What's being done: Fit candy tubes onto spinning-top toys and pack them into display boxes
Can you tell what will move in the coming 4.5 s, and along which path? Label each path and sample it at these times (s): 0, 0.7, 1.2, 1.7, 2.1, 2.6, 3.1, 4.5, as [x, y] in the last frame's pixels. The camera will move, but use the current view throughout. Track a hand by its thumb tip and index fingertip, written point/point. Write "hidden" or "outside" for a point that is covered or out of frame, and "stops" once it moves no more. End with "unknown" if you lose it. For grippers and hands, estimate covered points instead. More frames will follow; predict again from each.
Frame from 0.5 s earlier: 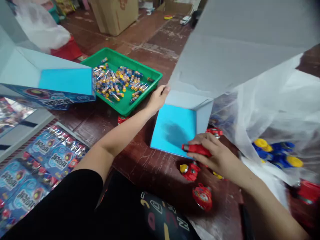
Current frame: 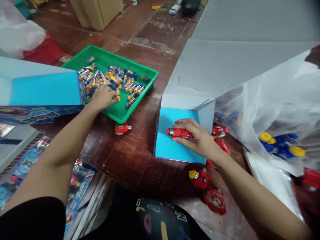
open display box with blue insert: [185, 110] [185, 110] [184, 117] [186, 121] [186, 107] stops
red spinning-top toy: [180, 133] [180, 147] [186, 110] [168, 107] stops
red spinning-top toy: [122, 129] [122, 129] [122, 129] [122, 129] [118, 128] [170, 124] [177, 135] [173, 122]
candy tube with yellow cap: [114, 97] [160, 144] [172, 109] hidden hidden hidden hidden hidden
candy tube with yellow cap: hidden hidden hidden hidden [130, 98] [143, 135] [152, 137] hidden
left hand: [117, 99]/[116, 98] [162, 147]/[164, 142] [174, 165]/[182, 157] [179, 163]/[183, 160] [129, 101]/[127, 100] [141, 139]/[145, 136] [156, 142]/[158, 136] [143, 146]/[146, 135]
right hand: [175, 140]/[174, 128] [170, 154]/[172, 143] [185, 112]/[184, 106] [172, 106]/[169, 99] [117, 134]/[113, 133] [172, 127]/[170, 110] [171, 147]/[176, 116] [195, 183]/[196, 169]

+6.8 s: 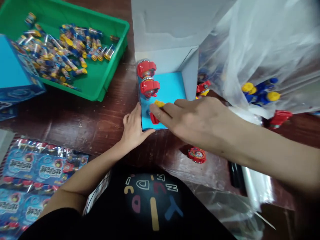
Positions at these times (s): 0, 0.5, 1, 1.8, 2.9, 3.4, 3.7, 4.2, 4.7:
red spinning-top toy: [156, 113] [153, 105] stops
red spinning-top toy: [197, 155] [195, 151] [210, 149] [170, 145] [158, 128] [154, 126] stops
red spinning-top toy: [216, 125] [216, 125] [216, 125] [216, 125] [216, 125] [216, 125] [215, 125] [223, 133] [203, 122]
candy tube with yellow cap: hidden hidden hidden [150, 146] [149, 128] hidden hidden hidden hidden
candy tube with yellow cap: hidden hidden hidden hidden hidden hidden hidden [169, 131] [169, 121]
left hand: [155, 129]/[141, 104] [80, 52]/[89, 68] unknown
right hand: [163, 114]/[152, 109] [191, 149]/[194, 133] [200, 155]/[205, 142] [168, 141]/[167, 141] [173, 130]/[158, 126] [211, 128]/[211, 111] [208, 128]/[213, 116] [211, 133]/[209, 127] [196, 150]/[208, 105]

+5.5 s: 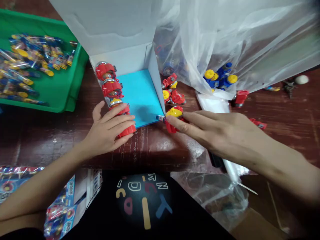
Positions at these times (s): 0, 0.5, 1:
red spinning-top toy: [174, 119] [162, 115] [162, 115]
red spinning-top toy: [174, 113] [174, 113] [186, 112]
left hand: [128, 134]/[134, 124] [63, 86]/[62, 80] [37, 71]/[20, 69]
right hand: [195, 125]/[168, 119] [172, 113]/[170, 91] [178, 119]/[179, 103]

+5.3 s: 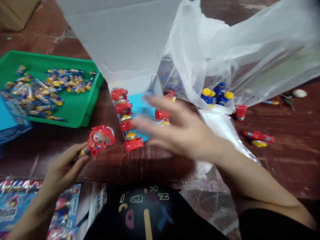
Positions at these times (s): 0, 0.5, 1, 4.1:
red spinning-top toy: [170, 97] [182, 102] [190, 105] [78, 139]
candy tube with yellow cap: [82, 153] [89, 153] stops
left hand: [91, 156]/[94, 146] [67, 118]/[71, 114] [67, 101]/[64, 99] [59, 97]/[70, 102]

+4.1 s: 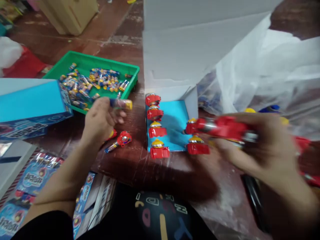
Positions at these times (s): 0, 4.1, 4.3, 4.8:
red spinning-top toy: [227, 129] [101, 131] stops
blue spinning-top toy: hidden [224, 115] [232, 124] [174, 126]
candy tube with yellow cap: [121, 104] [94, 143] stops
candy tube with yellow cap: hidden hidden [88, 87] [140, 131]
right hand: [201, 146]/[204, 126] [221, 118]/[227, 103] [215, 123]/[221, 108] [160, 133]/[168, 116]

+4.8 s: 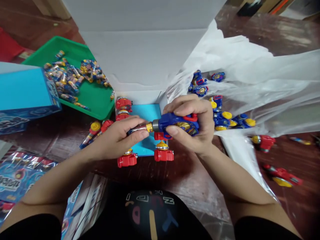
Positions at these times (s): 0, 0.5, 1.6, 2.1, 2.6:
blue spinning-top toy: [178, 124] [163, 115] [141, 107] [144, 104] [144, 104]
blue spinning-top toy: [198, 107] [198, 107] [198, 107] [201, 104] [208, 120]
candy tube with yellow cap: [141, 129] [131, 123] hidden hidden hidden
left hand: [149, 132]/[146, 135] [137, 127]/[138, 124] [110, 91]/[116, 90] [127, 88]/[122, 85] unknown
right hand: [164, 130]/[174, 114] [168, 134]/[169, 103] [137, 113]/[134, 104] [195, 106]/[202, 97] [211, 121]/[208, 112]

